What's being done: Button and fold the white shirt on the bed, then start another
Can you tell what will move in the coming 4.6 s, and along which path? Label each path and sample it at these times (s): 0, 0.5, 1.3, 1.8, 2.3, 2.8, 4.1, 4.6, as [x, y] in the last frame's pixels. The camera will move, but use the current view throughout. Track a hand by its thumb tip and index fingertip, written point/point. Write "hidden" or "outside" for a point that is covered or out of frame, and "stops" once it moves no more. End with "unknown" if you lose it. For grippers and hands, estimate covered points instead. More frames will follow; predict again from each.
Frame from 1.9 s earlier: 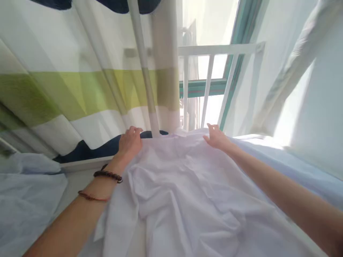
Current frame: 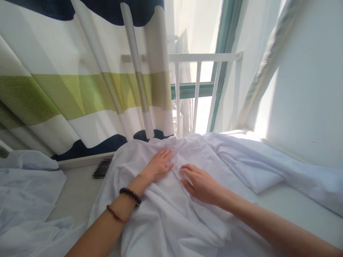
white long-sleeved shirt: [177, 193] [180, 196] [181, 197] [181, 197] [182, 197] [182, 194] [178, 182] [177, 182]
left hand: [173, 162]/[174, 152] [173, 163]/[173, 154] [178, 203]/[185, 178] [170, 190]/[171, 181] [165, 182]/[160, 166] [164, 170]/[159, 156] [164, 156]/[155, 144] [164, 156]/[160, 146]
right hand: [183, 181]/[179, 176] [190, 194]/[186, 188] [205, 230]/[200, 224] [203, 199]/[207, 209] [198, 176]/[197, 163] [194, 168]/[193, 157] [187, 154]/[186, 145] [191, 170]/[191, 170]

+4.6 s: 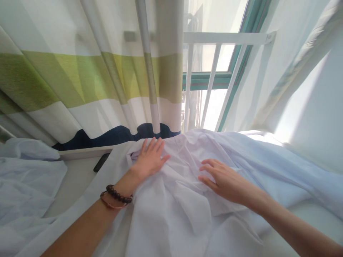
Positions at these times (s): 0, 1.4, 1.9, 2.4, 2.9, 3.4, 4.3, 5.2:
white long-sleeved shirt: [182, 186] [188, 194] [181, 180] [185, 186] [182, 186] [187, 183] [178, 182] [189, 197]
left hand: [169, 155]/[164, 143] [165, 189]/[162, 171] [164, 169]/[163, 155] [175, 178]/[170, 160] [159, 192]/[153, 174] [180, 179]/[177, 163] [159, 170]/[154, 157] [171, 220]/[174, 193]
right hand: [200, 176]/[199, 175] [212, 188]/[209, 170] [200, 166]/[201, 154] [201, 167]/[201, 156] [202, 167]/[201, 157] [203, 167]/[201, 157] [201, 169]/[201, 158] [213, 208]/[208, 184]

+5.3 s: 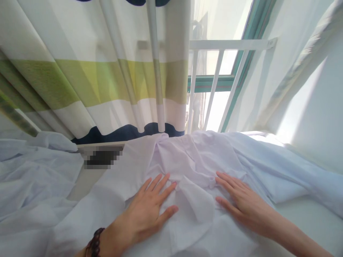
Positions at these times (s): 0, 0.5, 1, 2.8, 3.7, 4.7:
white long-sleeved shirt: [192, 190] [194, 193] [192, 188] [193, 181] [192, 183] [190, 185]
left hand: [175, 205]/[177, 183] [182, 210]/[186, 187] [185, 177]/[185, 163] [191, 155]/[187, 152] [186, 154]/[185, 148] [184, 154]/[186, 149]
right hand: [216, 197]/[213, 179] [210, 203]/[205, 183] [202, 175]/[201, 162] [200, 205]/[202, 206] [206, 203]/[196, 200] [203, 206]/[192, 199]

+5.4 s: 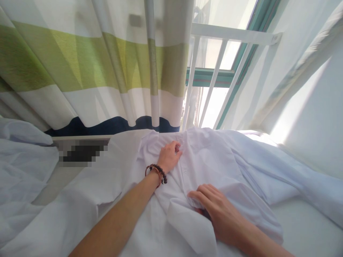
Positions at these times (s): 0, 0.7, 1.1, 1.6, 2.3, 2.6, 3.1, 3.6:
white long-sleeved shirt: [185, 187] [185, 187] [185, 187] [186, 187] [184, 183] [183, 178] [180, 170] [184, 177]
left hand: [180, 152]/[180, 147] [181, 152]/[182, 152] [180, 153]/[182, 151] [180, 153]/[184, 144] [182, 146]/[179, 134] [177, 139]/[178, 131] [178, 136]/[178, 130] [176, 204]/[185, 182]
right hand: [199, 209]/[188, 201] [199, 208]/[188, 203] [198, 207]/[189, 203] [199, 208]/[190, 204] [194, 199]/[186, 194] [192, 186]/[186, 183] [185, 172]/[181, 169] [202, 187]/[196, 171]

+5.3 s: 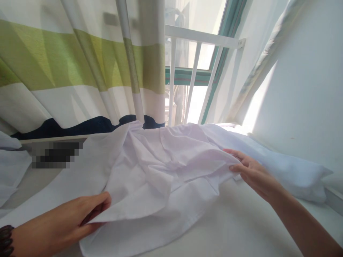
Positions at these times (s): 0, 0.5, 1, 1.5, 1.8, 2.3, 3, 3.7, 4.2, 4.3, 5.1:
white long-sleeved shirt: [169, 175] [170, 174] [168, 172] [168, 170] [170, 171] [173, 172] [172, 175] [178, 178] [176, 180] [176, 180] [177, 177]
right hand: [227, 164]/[221, 152] [242, 160]/[236, 152] [224, 177]/[224, 176] [223, 177]/[219, 162] [228, 186]/[230, 186] [242, 151]/[242, 159] [237, 178]/[239, 175] [263, 217]/[255, 204] [258, 222]/[250, 200] [246, 195]/[247, 193] [228, 179]/[231, 182]

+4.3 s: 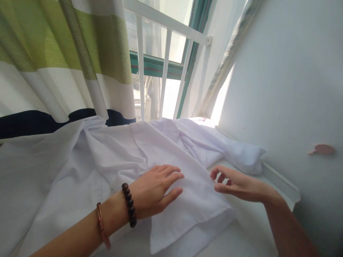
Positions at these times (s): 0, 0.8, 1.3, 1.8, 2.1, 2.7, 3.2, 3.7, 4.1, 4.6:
white long-sleeved shirt: [145, 184] [146, 181] [146, 183] [147, 183] [146, 183] [139, 191] [139, 191] [129, 196] [126, 199] [126, 200]
left hand: [181, 193]/[186, 182] [182, 233]/[181, 236] [210, 247]/[205, 229] outside/[210, 242] [207, 255]/[213, 221] [124, 237]/[136, 198] outside outside outside outside
right hand: [212, 184]/[213, 181] [198, 171]/[201, 174] [194, 157]/[195, 160] [186, 149]/[187, 155] [185, 146]/[187, 150] [166, 179]/[165, 161] [153, 187]/[143, 180] [139, 206]/[137, 213] [137, 224]/[129, 211] [139, 241]/[127, 253]

